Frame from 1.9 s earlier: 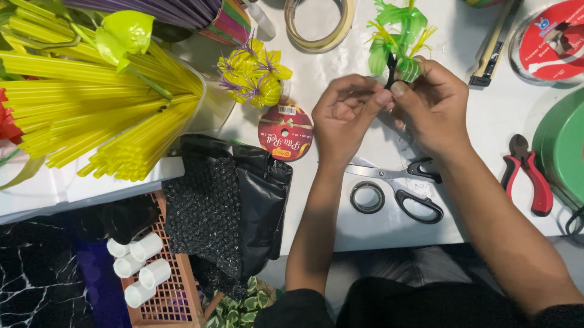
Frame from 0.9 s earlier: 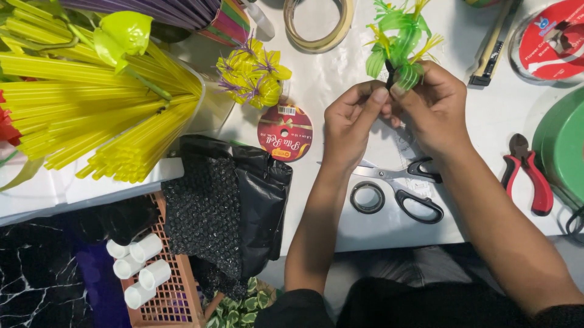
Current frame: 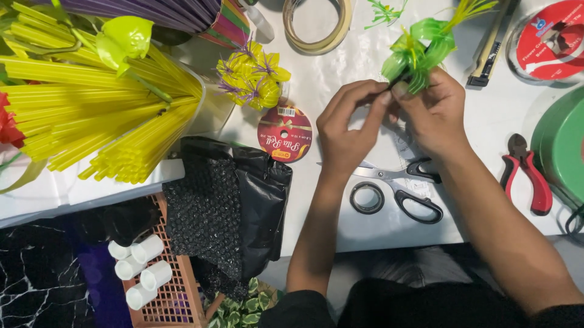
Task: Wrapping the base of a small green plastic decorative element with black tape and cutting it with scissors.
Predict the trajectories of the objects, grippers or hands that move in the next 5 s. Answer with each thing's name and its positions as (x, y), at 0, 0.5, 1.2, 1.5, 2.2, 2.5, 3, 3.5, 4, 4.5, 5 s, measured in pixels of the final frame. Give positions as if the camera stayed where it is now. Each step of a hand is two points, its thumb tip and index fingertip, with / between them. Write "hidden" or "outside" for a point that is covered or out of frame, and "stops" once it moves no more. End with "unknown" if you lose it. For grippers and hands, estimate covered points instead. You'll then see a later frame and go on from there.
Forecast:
green plastic flower sprig with black-taped stem: (418, 55) (391, 45) (394, 42) (395, 47) (364, 69) (363, 69) (361, 72) (354, 72) (354, 77) (352, 77) (357, 80)
left hand: (385, 94)/(382, 84) (376, 96)/(377, 87) (385, 100)/(387, 87) (378, 93)/(375, 84) (366, 94)/(365, 86) (363, 92)/(365, 88) (364, 94)/(362, 80) (363, 92)/(362, 81) (364, 93)/(361, 83) (364, 97)/(361, 86) (370, 100)/(365, 89)
right hand: (396, 88)/(398, 89) (392, 82)/(399, 86) (396, 83)/(389, 80) (392, 84)/(394, 88) (381, 93)/(382, 89) (381, 94)/(386, 85) (387, 93)/(388, 87) (380, 98)/(390, 72) (379, 90)/(387, 86) (384, 99)/(383, 101) (389, 89)/(394, 88)

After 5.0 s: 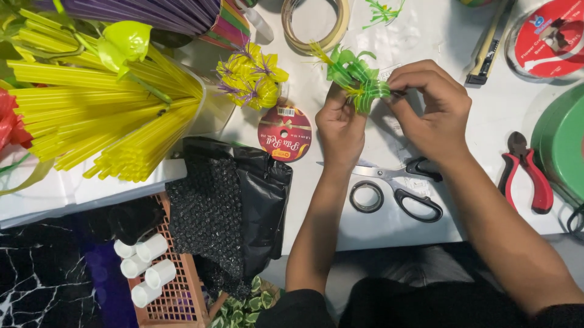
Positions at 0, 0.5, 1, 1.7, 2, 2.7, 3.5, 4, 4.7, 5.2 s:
green plastic flower sprig with black-taped stem: (356, 78) (362, 78) (367, 79) (369, 83) (362, 77) (359, 76) (351, 66) stops
left hand: (369, 99)/(364, 88) (371, 101)/(370, 96) (372, 97)/(372, 94) (374, 101)/(371, 87) (369, 95)/(363, 84) (364, 94)/(361, 88) (358, 89)/(358, 89) (365, 90)/(364, 94) (363, 93)/(363, 88) (365, 88)/(368, 86)
right hand: (386, 88)/(391, 86) (385, 90)/(389, 83) (393, 93)/(389, 89) (395, 91)/(383, 83) (384, 85)/(405, 67) (383, 87)/(386, 86) (367, 101)/(373, 89) (369, 93)/(372, 101) stops

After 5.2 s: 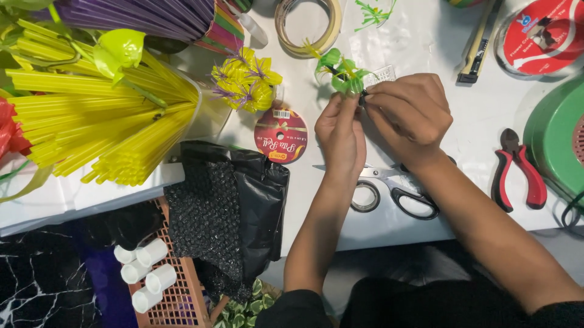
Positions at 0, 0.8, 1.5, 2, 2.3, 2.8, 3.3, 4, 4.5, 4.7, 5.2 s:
green plastic flower sprig with black-taped stem: (341, 73) (344, 75) (343, 75) (343, 81) (345, 82) (345, 82) (344, 83) (348, 83) (349, 84) (350, 80) (348, 77)
left hand: (358, 91)/(361, 88) (355, 90)/(361, 98) (357, 95)/(360, 95) (357, 95)/(361, 96) (358, 96)/(360, 96) (357, 98)/(357, 98) (358, 97)/(359, 98) (360, 98)/(361, 102) (352, 104)/(356, 102) (355, 103)/(358, 100) (356, 96)/(355, 91)
right hand: (361, 93)/(368, 102) (364, 94)/(368, 103) (368, 90)/(367, 96) (367, 89)/(374, 85) (369, 89)/(376, 84) (365, 93)/(374, 82) (369, 85)/(373, 84) (374, 85)/(375, 87) (376, 90)/(376, 83) stops

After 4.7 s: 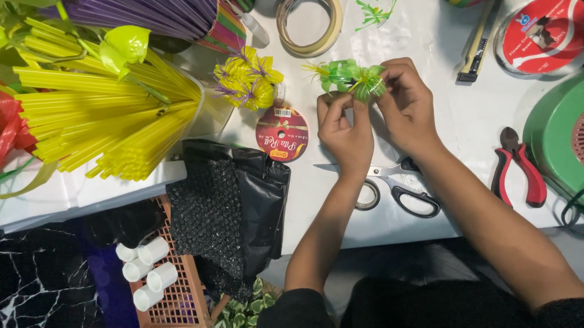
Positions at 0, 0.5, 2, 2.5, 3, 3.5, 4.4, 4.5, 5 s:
green plastic flower sprig with black-taped stem: (351, 78) (349, 76) (352, 62) (350, 64) (352, 62) (349, 69) (351, 62) (351, 62) (345, 74)
left hand: (357, 101)/(359, 99) (358, 94)/(357, 89) (361, 89)/(356, 79) (358, 88)/(353, 80) (360, 88)/(358, 83) (358, 88)/(358, 91) (361, 85)/(358, 81) (359, 85)/(357, 80) (355, 91)/(357, 84)
right hand: (378, 84)/(376, 81) (376, 84)/(376, 79) (372, 82)/(371, 80) (364, 87)/(367, 82) (370, 88)/(368, 82) (369, 89)/(365, 86) (373, 84)/(370, 81) (373, 84)/(370, 80) (360, 96)/(365, 86)

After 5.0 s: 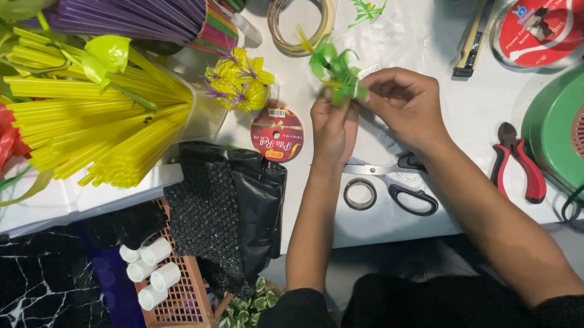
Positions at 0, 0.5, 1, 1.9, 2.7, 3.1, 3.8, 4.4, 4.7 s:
green plastic flower sprig with black-taped stem: (338, 73) (336, 89) (339, 93) (338, 84) (333, 67) (337, 71) stops
left hand: (349, 90)/(350, 83) (349, 104)/(349, 86) (359, 109)/(352, 82) (360, 102)/(357, 82) (344, 85)/(346, 77) (351, 89)/(344, 73) stops
right hand: (353, 95)/(358, 85) (358, 97)/(357, 92) (363, 96)/(367, 94) (361, 94)/(360, 93) (357, 91)/(364, 80) (362, 87)/(366, 80) (361, 86)/(359, 81) (365, 83)/(366, 77) (362, 81)/(367, 76)

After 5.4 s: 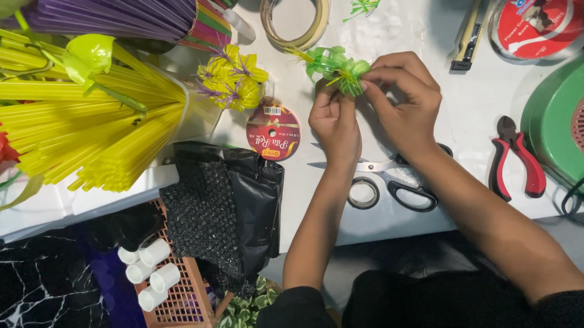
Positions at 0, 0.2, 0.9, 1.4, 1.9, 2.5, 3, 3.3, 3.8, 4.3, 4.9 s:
green plastic flower sprig with black-taped stem: (338, 67) (338, 68) (337, 65) (342, 65) (352, 60) (339, 61) stops

